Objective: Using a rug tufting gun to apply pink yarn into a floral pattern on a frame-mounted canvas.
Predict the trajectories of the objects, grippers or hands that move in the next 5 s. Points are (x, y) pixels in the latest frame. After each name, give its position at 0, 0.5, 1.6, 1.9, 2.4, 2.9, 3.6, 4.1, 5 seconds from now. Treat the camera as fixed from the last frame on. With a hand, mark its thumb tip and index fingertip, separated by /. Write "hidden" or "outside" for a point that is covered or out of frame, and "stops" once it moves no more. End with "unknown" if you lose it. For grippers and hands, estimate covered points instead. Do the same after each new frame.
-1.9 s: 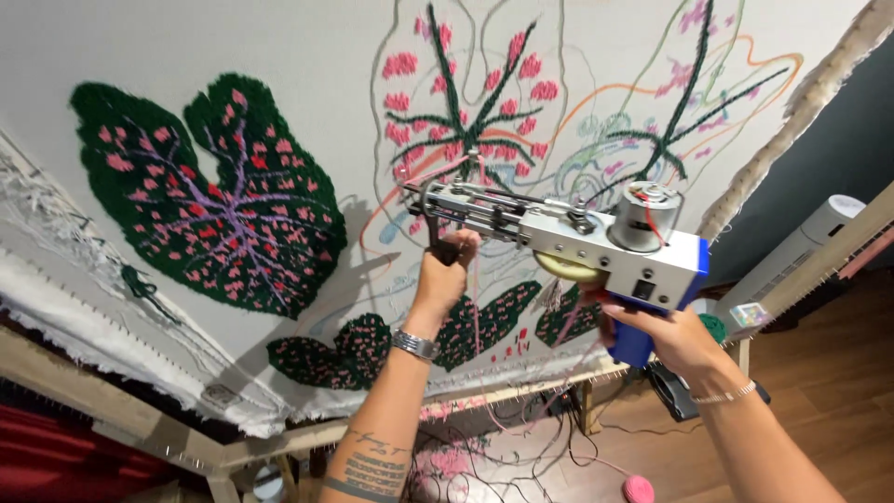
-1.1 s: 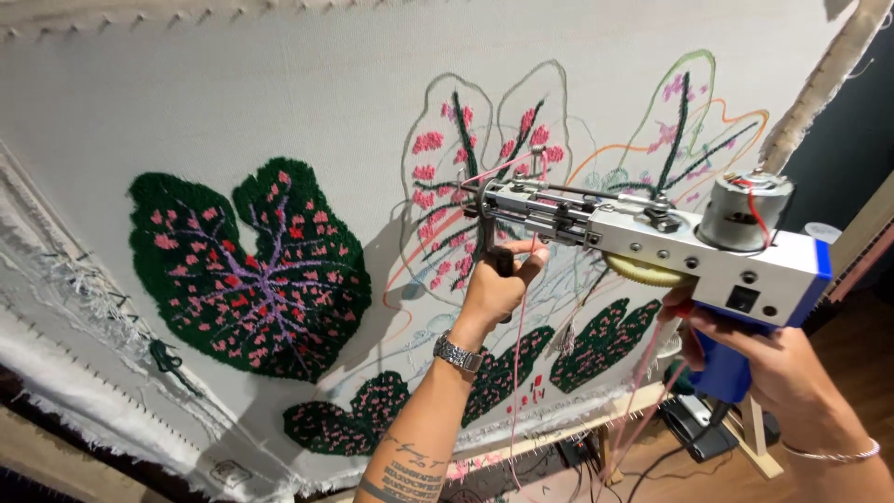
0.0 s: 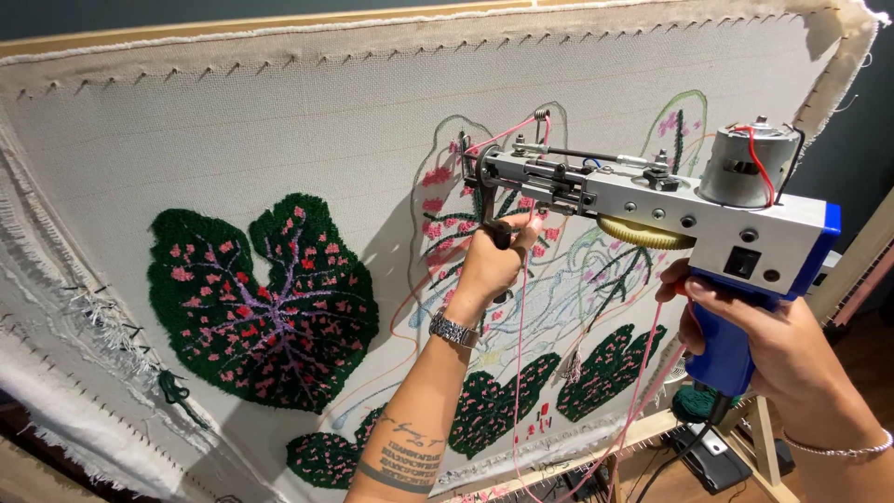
silver and blue tufting gun: (666, 210) (645, 207) (619, 220) (629, 213) (635, 213) (682, 230) (661, 224) (688, 219) (661, 222)
pink yarn strand: (521, 296) (515, 289) (508, 295) (507, 294) (509, 284) (543, 299) (534, 296) (557, 284) (538, 287)
left hand: (540, 226)/(538, 221) (527, 219)/(530, 218) (519, 225)/(518, 214) (518, 222)/(520, 212) (506, 243)/(530, 217) (545, 261)/(566, 253) (543, 255)/(557, 253) (469, 189)/(455, 188) (439, 175)/(426, 166)
right hand: (696, 290)/(676, 275) (673, 286)/(658, 269) (641, 293)/(631, 279) (651, 290)/(638, 277) (683, 293)/(662, 262) (741, 324)/(705, 317) (715, 308)/(679, 278) (744, 307)/(698, 291) (715, 303)/(691, 273)

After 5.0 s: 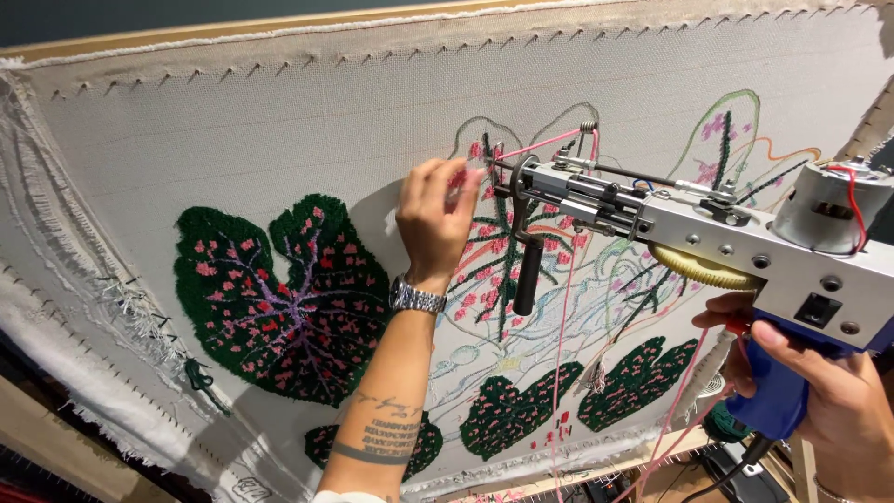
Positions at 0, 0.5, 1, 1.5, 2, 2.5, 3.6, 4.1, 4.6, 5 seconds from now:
silver and blue tufting gun: (705, 232) (718, 238) (710, 240) (697, 239) (705, 238) (660, 230) (675, 236) (704, 245) (694, 245) (687, 242)
pink yarn strand: (564, 293) (578, 292) (583, 295) (566, 297) (565, 296) (545, 294) (541, 308) (574, 306) (562, 308) (563, 304)
left hand: (467, 171)/(454, 162) (469, 164)/(461, 154) (484, 165)/(470, 152) (518, 238)/(504, 237) (570, 259)/(566, 251) (550, 244)/(545, 242) (546, 255)/(557, 234) (576, 267)/(583, 254) (572, 275)/(584, 279) (575, 279)/(578, 286)
right hand: (761, 324)/(736, 288) (775, 333)/(748, 296) (768, 335)/(746, 306) (754, 326)/(733, 300) (738, 324)/(722, 291) (672, 314)/(670, 294) (708, 333)/(698, 305) (752, 343)/(730, 320) (736, 335)/(718, 307) (735, 332)/(715, 300)

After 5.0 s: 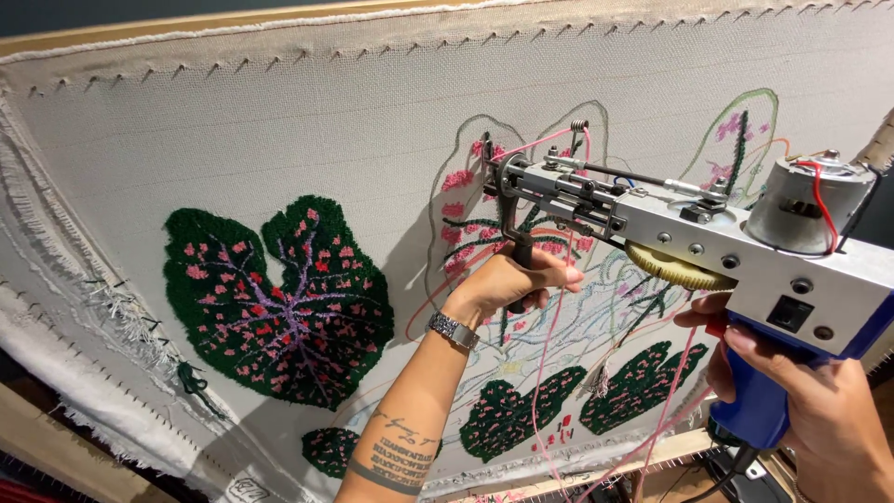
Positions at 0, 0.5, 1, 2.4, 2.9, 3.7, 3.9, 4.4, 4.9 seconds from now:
silver and blue tufting gun: (689, 238) (670, 238) (663, 238) (734, 235) (725, 226) (720, 233) stops
pink yarn strand: (560, 300) (553, 300) (503, 326) (594, 292) stops
left hand: (573, 275)/(576, 282) (557, 250)/(565, 245) (552, 248)/(560, 237) (478, 164)/(460, 152) (452, 160)/(447, 164) (453, 163)/(447, 165) (477, 163)/(457, 152) (458, 158)/(451, 155) (487, 152)/(474, 128)
right hand: (735, 331)/(716, 298) (692, 334)/(684, 311) (691, 336)/(685, 317) (776, 345)/(749, 299) (769, 336)/(747, 294) (766, 336)/(747, 299) (762, 335)/(745, 293) (766, 336)/(751, 293) (766, 338)/(739, 298)

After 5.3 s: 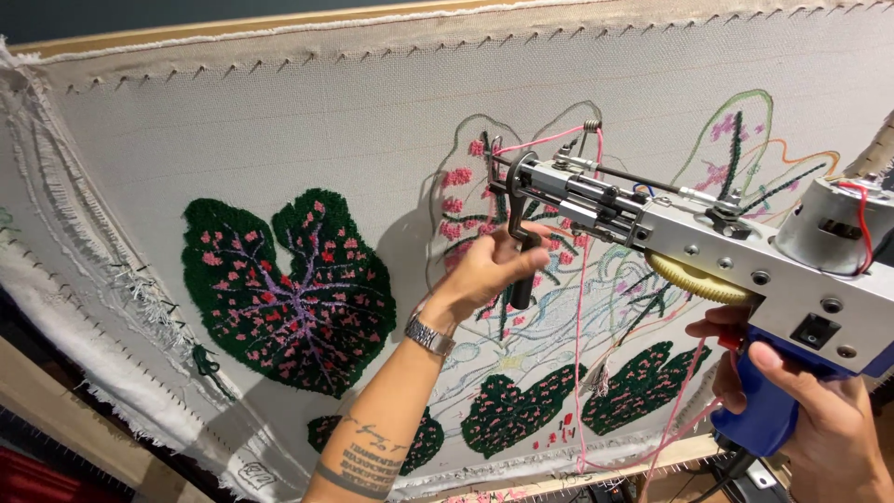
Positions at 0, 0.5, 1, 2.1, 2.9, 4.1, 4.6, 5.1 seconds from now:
silver and blue tufting gun: (708, 245) (705, 246) (703, 247) (691, 240) (665, 245) (726, 246) (702, 248) (697, 245)
left hand: (543, 255)/(549, 236) (566, 269)/(579, 246) (568, 271)/(587, 265) (577, 239)/(577, 250) (525, 252)/(554, 231) (584, 250)/(600, 265) (580, 258)/(593, 269) (577, 241)/(591, 252)
right hand: (760, 346)/(734, 307) (764, 349)/(735, 314) (756, 348)/(730, 313) (727, 336)/(724, 300) (681, 330)/(674, 314) (771, 361)/(742, 322) (749, 351)/(731, 311) (728, 344)/(721, 309)

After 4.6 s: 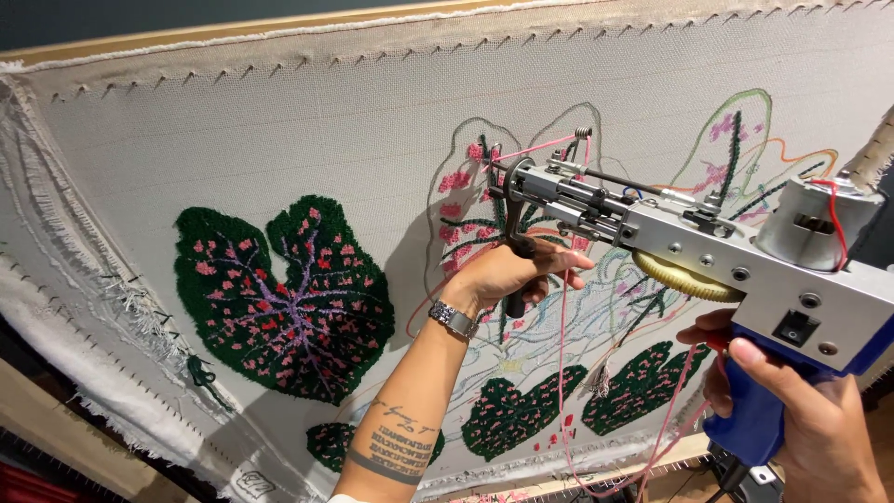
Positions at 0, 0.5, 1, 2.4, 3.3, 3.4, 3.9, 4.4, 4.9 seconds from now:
silver and blue tufting gun: (694, 243) (689, 241) (660, 243) (721, 253) (684, 236) (678, 232) (645, 234) (647, 233) (700, 260)
pink yarn strand: (564, 300) (565, 302) (555, 300) (576, 296) (591, 295) (590, 294) (564, 291) (548, 300) (588, 294)
left hand: (574, 255)/(587, 265) (571, 238)/(586, 249) (554, 224)/(565, 234) (582, 253)/(598, 258) (573, 248)/(581, 254) (568, 241)/(577, 246) (554, 222)/(561, 236) (553, 220)/(566, 220) (575, 248)/(583, 253)
right hand: (741, 344)/(724, 305) (720, 338)/(714, 304) (678, 332)/(671, 312) (759, 365)/(731, 325) (713, 332)/(706, 300) (704, 330)/(702, 302) (664, 330)/(662, 307) (668, 330)/(667, 305) (731, 362)/(724, 318)

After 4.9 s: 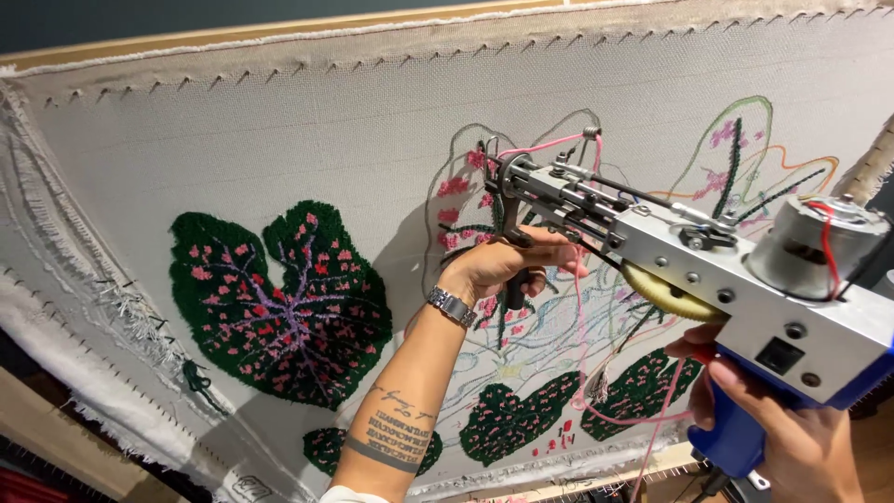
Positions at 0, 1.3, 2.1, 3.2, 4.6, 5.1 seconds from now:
silver and blue tufting gun: (691, 265) (737, 259) (727, 280) (752, 279) (701, 260) (706, 246)
pink yarn strand: (580, 300) (615, 300) (601, 301) (623, 308) (584, 309) (593, 304)
left hand: (566, 254)/(575, 258) (463, 177)/(450, 163) (473, 174)/(459, 157) (468, 167)/(459, 161) (572, 271)/(586, 268) (576, 267)/(591, 254)
right hand: (723, 369)/(715, 324) (787, 373)/(773, 320) (779, 386)/(789, 326) (805, 392)/(800, 328) (756, 356)/(744, 315) (760, 344)/(749, 302)

